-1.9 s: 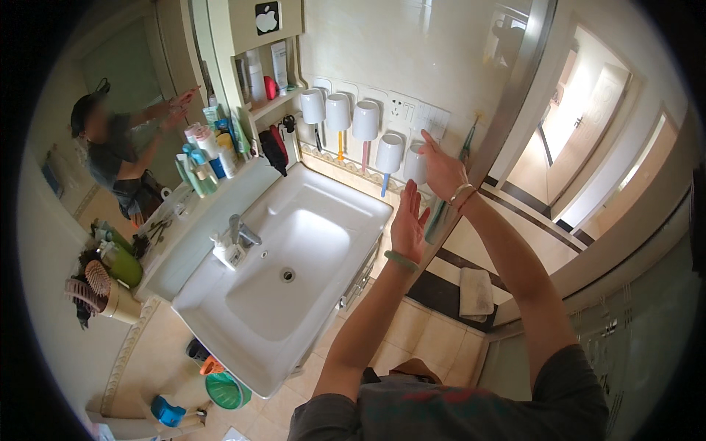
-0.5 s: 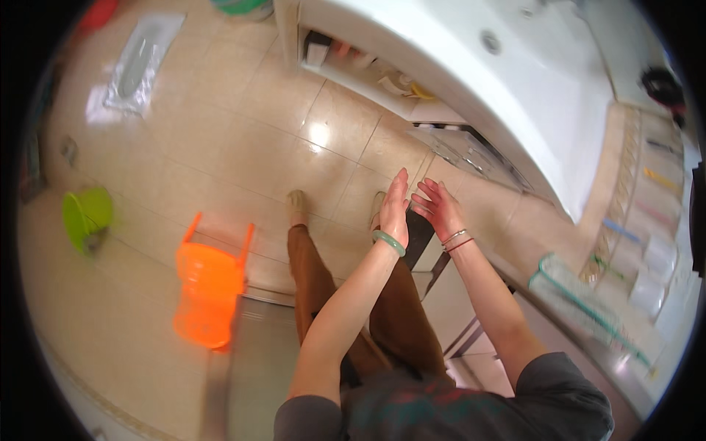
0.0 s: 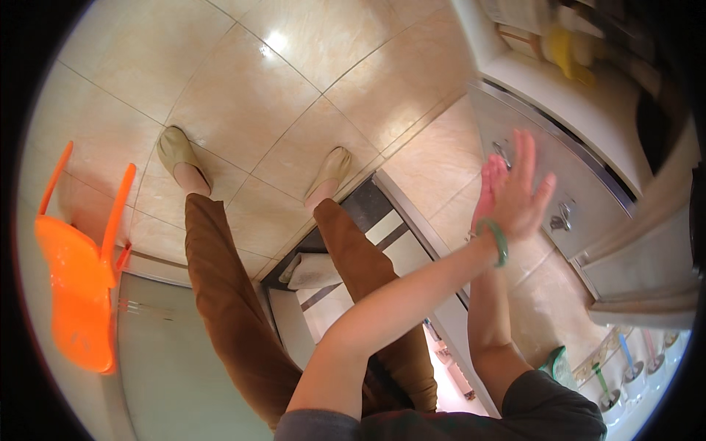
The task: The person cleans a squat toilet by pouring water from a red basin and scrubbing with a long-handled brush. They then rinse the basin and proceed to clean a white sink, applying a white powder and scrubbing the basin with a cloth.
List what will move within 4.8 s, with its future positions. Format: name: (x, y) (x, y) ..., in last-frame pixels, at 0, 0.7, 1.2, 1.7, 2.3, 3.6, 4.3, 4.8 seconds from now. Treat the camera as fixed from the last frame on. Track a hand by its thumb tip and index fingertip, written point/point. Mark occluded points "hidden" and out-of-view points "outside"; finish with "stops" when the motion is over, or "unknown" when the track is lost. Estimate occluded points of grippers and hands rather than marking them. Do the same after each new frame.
clear plastic tub of white powder: hidden (478, 63) (487, 70) (369, 37) hidden hidden hidden hidden
left hand: (552, 175)/(520, 130) (453, 113)/(451, 96) (416, 69)/(411, 58) (341, 33)/(330, 26) unknown
right hand: (518, 173)/(511, 157) (471, 84)/(475, 82) (480, 72)/(488, 77) (371, 68)/(373, 60) (70, 127)/(90, 48) unknown

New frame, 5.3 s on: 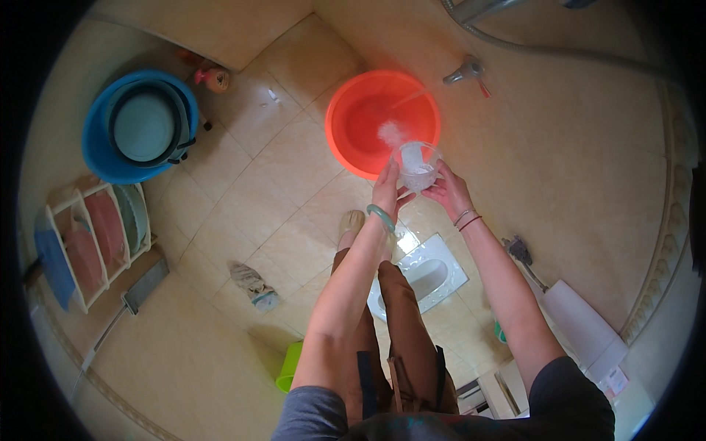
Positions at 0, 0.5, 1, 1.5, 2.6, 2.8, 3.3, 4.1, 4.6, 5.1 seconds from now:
clear plastic tub of white powder: (417, 166) (432, 191) (485, 310) (469, 423) (478, 434) (482, 431) (493, 423) (494, 410) (488, 387) (501, 359)
left hand: (394, 159)/(396, 160) (399, 195)/(396, 172) (466, 303)/(469, 274) (469, 415)/(474, 402) (480, 425)/(481, 419) (482, 422)/(483, 416) (490, 415)/(492, 410) (487, 408)/(487, 402) (485, 394)/(484, 388) (489, 377)/(488, 372)
right hand: (441, 161)/(430, 167) (446, 202)/(438, 184) (475, 308)/(474, 286) (460, 419)/(460, 410) (468, 432)/(468, 429) (473, 430)/(473, 427) (485, 422)/(485, 419) (489, 406)/(488, 405) (486, 386)/(484, 386) (500, 360)/(499, 359)

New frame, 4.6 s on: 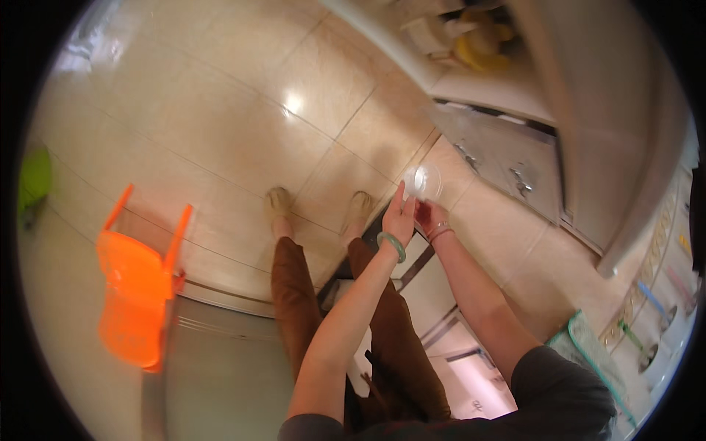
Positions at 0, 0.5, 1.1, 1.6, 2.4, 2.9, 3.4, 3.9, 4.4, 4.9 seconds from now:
clear plastic tub of white powder: (421, 183) (441, 131) (434, 127) hidden hidden hidden (447, 124) (387, 149) (390, 230) (653, 192)
left hand: (412, 197)/(401, 183) (418, 162)/(412, 155) (393, 180)/(382, 170) (434, 267)/(418, 221) (535, 254)/(520, 222) (396, 179)/(399, 176) (384, 151)/(387, 148) (375, 159)/(357, 145) (370, 269)/(333, 195) unknown
right hand: (424, 197)/(418, 197) (442, 142)/(439, 141) (419, 161)/(402, 163) (485, 232)/(445, 220) (545, 236)/(524, 227) (441, 181)/(443, 177) (437, 131)/(447, 127) (386, 177)/(383, 169) (422, 268)/(388, 224) (663, 192)/(665, 184)

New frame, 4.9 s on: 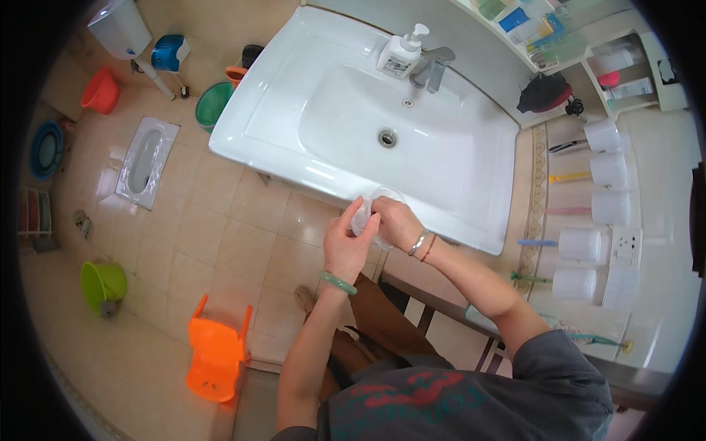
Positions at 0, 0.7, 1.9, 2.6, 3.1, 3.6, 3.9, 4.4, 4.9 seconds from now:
clear plastic tub of white powder: (375, 217) (406, 154) (425, 163) (421, 166) (410, 162) (400, 161) (397, 155) (399, 151) (407, 154)
left hand: (370, 215)/(355, 198) (397, 145)/(386, 144) (408, 147)/(402, 147) (411, 151)/(403, 153) (411, 153)/(397, 151) (400, 159)/(383, 155) (392, 147)/(377, 146) (391, 142)/(378, 143) (400, 142)/(387, 143)
right hand: (374, 215)/(373, 212) (438, 137)/(436, 134) (447, 127)/(444, 110) (469, 142)/(481, 135) (444, 142)/(444, 136) (407, 165)/(401, 162) (415, 127)/(402, 115) (397, 112)/(382, 100) (421, 112)/(429, 93)

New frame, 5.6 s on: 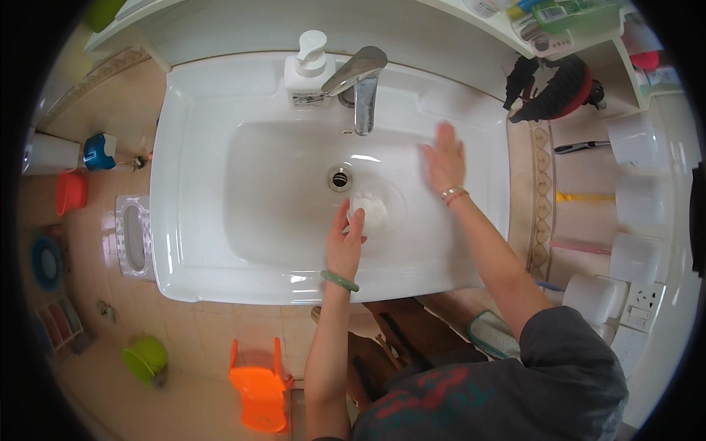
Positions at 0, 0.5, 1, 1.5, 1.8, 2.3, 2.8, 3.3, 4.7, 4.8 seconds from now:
clear plastic tub of white powder: (375, 209) (387, 249) (356, 308) (355, 337) (335, 336) (258, 318) (241, 244) (213, 251) (273, 319) (284, 310)
left hand: (361, 209)/(349, 201) (370, 248)/(359, 230) (334, 311)/(330, 285) (331, 332)/(335, 318) (309, 341)/(314, 325) (227, 323)/(230, 300) (213, 242)/(215, 224) (181, 253)/(194, 235) (241, 321)/(247, 301) (251, 313)/(259, 293)
right hand: (426, 145)/(438, 124) (418, 259)/(422, 243) (420, 268)/(420, 259) (379, 327)/(376, 319) (299, 260)/(307, 237) (270, 232)/(269, 208) (241, 279)/(240, 260) (256, 173)/(279, 148) (249, 170)/(264, 147) (264, 176)/(274, 151)

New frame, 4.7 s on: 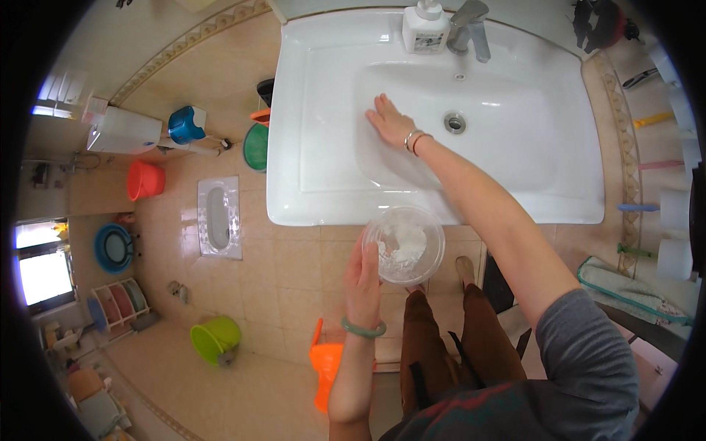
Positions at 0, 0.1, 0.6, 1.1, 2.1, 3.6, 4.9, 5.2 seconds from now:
clear plastic tub of white powder: (404, 245) (417, 233) (412, 239) (429, 282) (490, 173) hidden hidden hidden
left hand: (369, 245)/(373, 229) (383, 235)/(388, 219) (378, 239)/(381, 222) (411, 282)/(407, 269) (460, 239)/(461, 235) (244, 333)/(248, 323) (149, 304)/(156, 302) (170, 294)/(177, 291)
right hand: (367, 115)/(378, 100) (383, 120)/(387, 103) (392, 130)/(386, 123) (449, 271)/(453, 272) (498, 179)/(494, 181) (251, 265)/(261, 277) (134, 288)/(139, 286) (149, 282)/(155, 280)

